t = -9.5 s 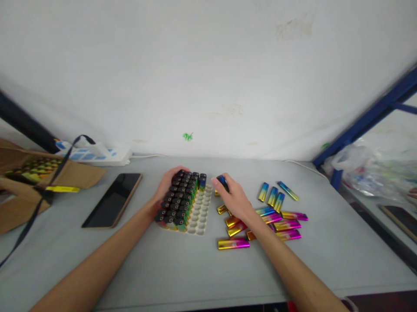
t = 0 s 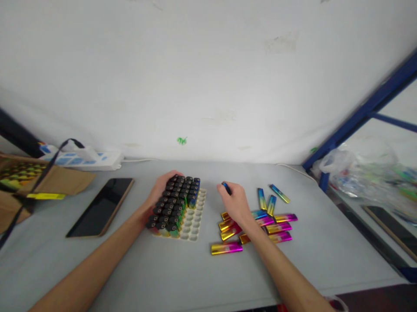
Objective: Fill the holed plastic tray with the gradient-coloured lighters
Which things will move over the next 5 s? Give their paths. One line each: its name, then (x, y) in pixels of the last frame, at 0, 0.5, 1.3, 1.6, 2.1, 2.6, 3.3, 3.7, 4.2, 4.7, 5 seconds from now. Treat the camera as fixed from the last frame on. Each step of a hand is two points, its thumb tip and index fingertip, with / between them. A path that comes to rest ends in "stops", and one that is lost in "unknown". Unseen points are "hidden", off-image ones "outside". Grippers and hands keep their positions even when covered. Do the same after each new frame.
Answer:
blue-gold gradient lighter: (227, 187) (219, 187) (194, 206) (195, 202) (193, 202) (190, 205) (190, 204) (190, 204) (190, 204) (190, 204) hidden
blue-gold gradient lighter: (280, 193) (280, 193) (280, 193) (280, 193) (280, 193) (280, 193) (279, 184) (232, 181) (228, 192) (211, 199) (197, 211)
right hand: (217, 184)/(225, 198) (211, 187)/(212, 195) (192, 209)/(196, 211) (193, 206)/(197, 209) (189, 209)/(197, 209) (188, 212)/(198, 211) (271, 183)/(273, 186) (228, 182)/(228, 186) (219, 190)/(225, 203) (204, 198)/(208, 203) (190, 213)/(201, 220)

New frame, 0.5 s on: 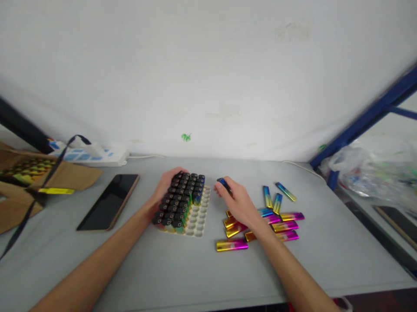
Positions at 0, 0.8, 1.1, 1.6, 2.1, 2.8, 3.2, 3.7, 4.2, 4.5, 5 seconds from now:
blue-gold gradient lighter: (223, 184) (198, 203) (200, 199) (198, 199) (194, 201) (195, 200) (195, 200) (195, 200) (195, 200) hidden hidden
blue-gold gradient lighter: (285, 192) (285, 192) (285, 192) (285, 192) (285, 192) (285, 182) (238, 178) (233, 190) (216, 196) (202, 208) (194, 207)
right hand: (216, 184)/(217, 192) (197, 206)/(201, 208) (198, 202)/(202, 206) (194, 206)/(201, 205) (192, 209)/(202, 208) (276, 180)/(279, 184) (234, 179)/(233, 184) (224, 187)/(230, 200) (209, 195)/(213, 200) (195, 210)/(206, 217) (188, 213)/(199, 210)

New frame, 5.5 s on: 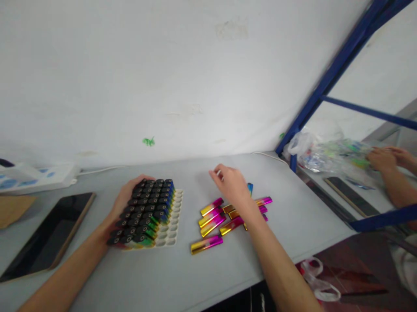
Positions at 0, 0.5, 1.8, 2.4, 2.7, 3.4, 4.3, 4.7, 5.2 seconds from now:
blue-gold gradient lighter: (232, 183) (224, 175) (191, 189) (165, 223) (164, 220) (159, 225) stops
blue-gold gradient lighter: (250, 190) (250, 190) (250, 190) (250, 190) (250, 190) (250, 190) (190, 186) (187, 199) (185, 196)
right hand: (211, 176)/(215, 179) (216, 173)/(222, 179) (185, 190)/(186, 195) (163, 225)/(171, 228) (158, 228)/(173, 226) (173, 208)/(189, 208) (186, 186)/(189, 194) (176, 197)/(190, 210) (177, 195)/(183, 203)

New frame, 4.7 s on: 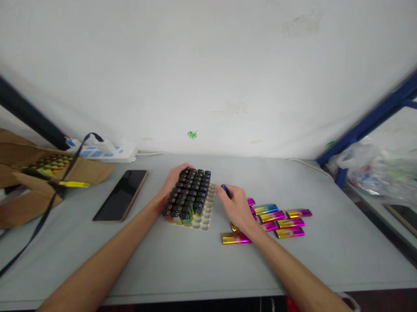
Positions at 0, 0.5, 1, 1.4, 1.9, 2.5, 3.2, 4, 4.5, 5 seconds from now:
blue-gold gradient lighter: (226, 191) (224, 187) (206, 210) (199, 213) (198, 214) (196, 215) (198, 213) hidden hidden hidden
blue-gold gradient lighter: (265, 209) (265, 209) (265, 209) (265, 209) (265, 209) (265, 209) (263, 191) (244, 182) (241, 187) (237, 185)
right hand: (214, 187)/(224, 202) (216, 185)/(219, 193) (206, 212)/(213, 218) (199, 221)/(205, 220) (194, 223)/(203, 218) (196, 227)/(212, 225) (263, 195)/(265, 195) (243, 171)/(238, 180) (231, 183)/(239, 198) (229, 182)/(233, 192)

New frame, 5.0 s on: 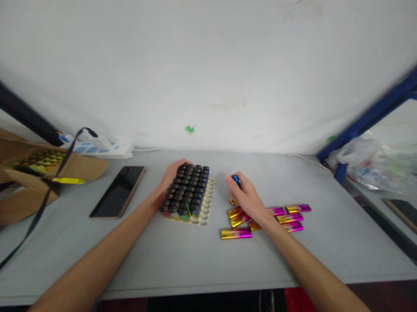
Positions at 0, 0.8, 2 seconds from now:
blue-gold gradient lighter: (236, 180) (203, 217) (194, 215)
right hand: (227, 177)/(231, 187) (197, 224)/(202, 223) (238, 198)/(238, 194)

